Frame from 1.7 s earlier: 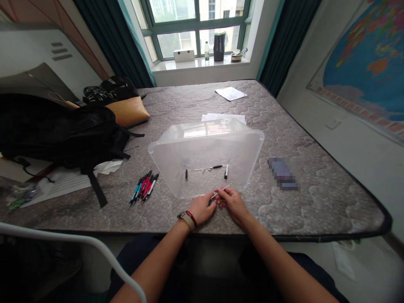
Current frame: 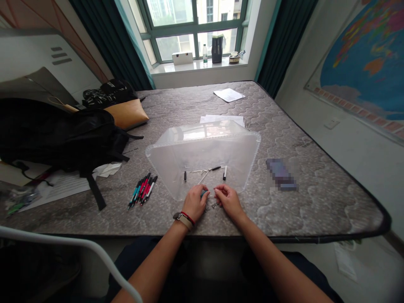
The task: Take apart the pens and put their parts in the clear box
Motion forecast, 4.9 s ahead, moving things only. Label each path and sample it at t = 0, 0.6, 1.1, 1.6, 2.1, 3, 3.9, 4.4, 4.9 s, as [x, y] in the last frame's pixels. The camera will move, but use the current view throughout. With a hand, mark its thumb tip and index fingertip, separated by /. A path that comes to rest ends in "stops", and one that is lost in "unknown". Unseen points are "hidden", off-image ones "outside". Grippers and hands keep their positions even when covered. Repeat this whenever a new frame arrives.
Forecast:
teal pen barrel: [203, 194] [205, 191] [213, 186] [218, 188] [221, 187] [215, 188] [207, 192] [204, 188] [206, 191]
left hand: [208, 192]/[209, 191] [201, 181]/[201, 179] [204, 186]/[204, 185] [213, 192]/[214, 193] [209, 188]/[207, 185] [211, 187]/[211, 186] [211, 187]/[211, 186] [206, 183]/[203, 185] [208, 185]/[204, 189]
right hand: [215, 189]/[214, 190] [214, 189]/[211, 192] [223, 183]/[220, 182] [222, 183]/[220, 183] [225, 181]/[224, 185] [220, 185]/[218, 187] [206, 200]/[202, 205] [207, 195]/[204, 202] [205, 202]/[213, 204]

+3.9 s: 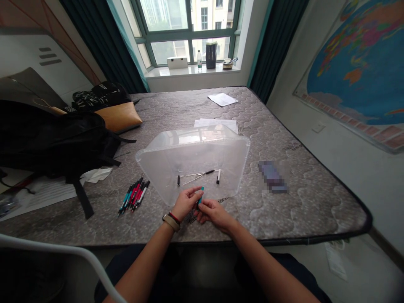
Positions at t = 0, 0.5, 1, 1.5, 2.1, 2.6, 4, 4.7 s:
teal pen barrel: [201, 196] [197, 192] [199, 195] [199, 195] [197, 197] [197, 196] [193, 195] [192, 193]
left hand: [204, 192]/[204, 190] [200, 188]/[196, 190] [201, 190]/[197, 193] [198, 189]/[199, 191] [196, 190]/[195, 193] [196, 190]/[196, 192] [189, 187]/[191, 190] [188, 188]/[189, 190]
right hand: [199, 205]/[196, 210] [200, 200]/[197, 207] [198, 207]/[206, 209] [203, 202]/[201, 207] [199, 206]/[203, 209] [200, 204]/[204, 207] [201, 204]/[200, 210] [201, 204]/[202, 206]

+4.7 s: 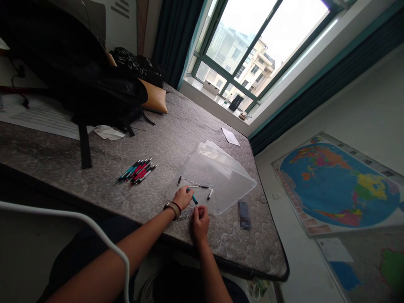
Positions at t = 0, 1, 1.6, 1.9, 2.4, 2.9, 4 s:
teal pen barrel: [193, 197] [195, 189] [208, 211] [204, 212] [203, 208] [206, 209] [206, 192]
left hand: [192, 191]/[192, 193] [191, 190]/[192, 189] [195, 200]/[199, 202] [192, 194]/[194, 191] [191, 193]/[190, 190] [194, 198]/[193, 190] [197, 205]/[197, 198]
right hand: [197, 209]/[195, 211] [205, 208]/[202, 210] [214, 209]/[206, 213] [210, 208]/[205, 213] [205, 208]/[201, 213] [211, 209]/[208, 210] [193, 211]/[192, 211]

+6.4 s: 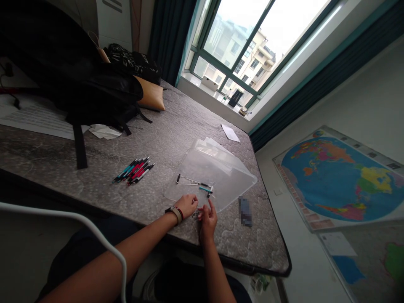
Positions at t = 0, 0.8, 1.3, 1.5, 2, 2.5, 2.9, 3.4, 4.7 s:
white pen with black grip: [144, 173] [144, 173] [144, 173] [149, 172] [141, 173] [191, 208] [212, 211] [208, 208] [197, 194]
left hand: [197, 202]/[198, 204] [192, 194]/[194, 193] [145, 177]/[146, 174] [148, 181]/[146, 179] [143, 180]/[143, 173] [191, 222]/[185, 229] [213, 214]/[205, 224] [208, 206]/[200, 221] [208, 201]/[204, 201]
right hand: [207, 206]/[209, 200] [193, 208]/[192, 211] [193, 209]/[192, 210] [193, 209]/[192, 210] [193, 209]/[193, 210] [196, 208]/[194, 212] [221, 207]/[214, 202] [221, 200]/[213, 201] [212, 201]/[203, 207]

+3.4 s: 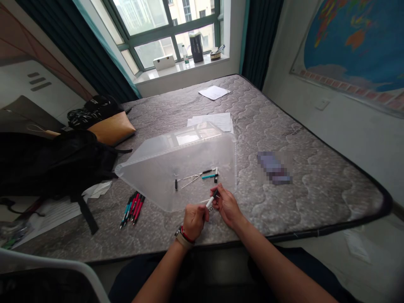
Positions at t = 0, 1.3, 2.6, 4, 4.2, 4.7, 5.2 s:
white pen with black grip: [210, 201] [191, 194] [186, 188] [201, 192] [195, 193] [193, 196] [190, 197]
left hand: [202, 205]/[208, 222] [203, 196]/[205, 195] [194, 191]/[196, 193] [200, 196]/[199, 189] [206, 199]/[208, 193] [205, 197]/[206, 193] [202, 196]/[203, 196]
right hand: [220, 185]/[213, 190] [208, 193]/[205, 203] [205, 228]/[201, 231] [216, 191]/[212, 194] [209, 196]/[204, 197] [210, 194]/[209, 205] [208, 194]/[209, 203]

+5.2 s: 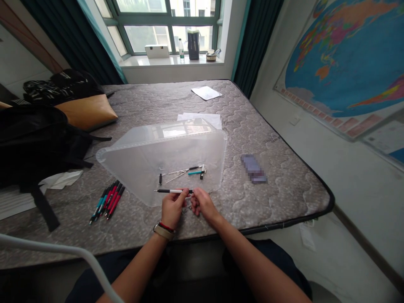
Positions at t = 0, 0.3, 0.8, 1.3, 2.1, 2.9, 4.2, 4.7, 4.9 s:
white pen with black grip: [175, 191] [177, 191] [176, 193] [176, 193] [170, 189] [193, 196] stops
left hand: [188, 190]/[188, 190] [190, 192]/[191, 191] [190, 191]/[190, 191] [190, 191]/[190, 192] [181, 186]/[184, 192] [198, 201]/[197, 196] [194, 198]/[196, 202] stops
right hand: [194, 188]/[194, 198] [196, 187]/[198, 200] [197, 187]/[193, 199] [195, 189]/[196, 198] [192, 196]/[198, 203] [200, 184]/[203, 195] [194, 191]/[197, 199] stops

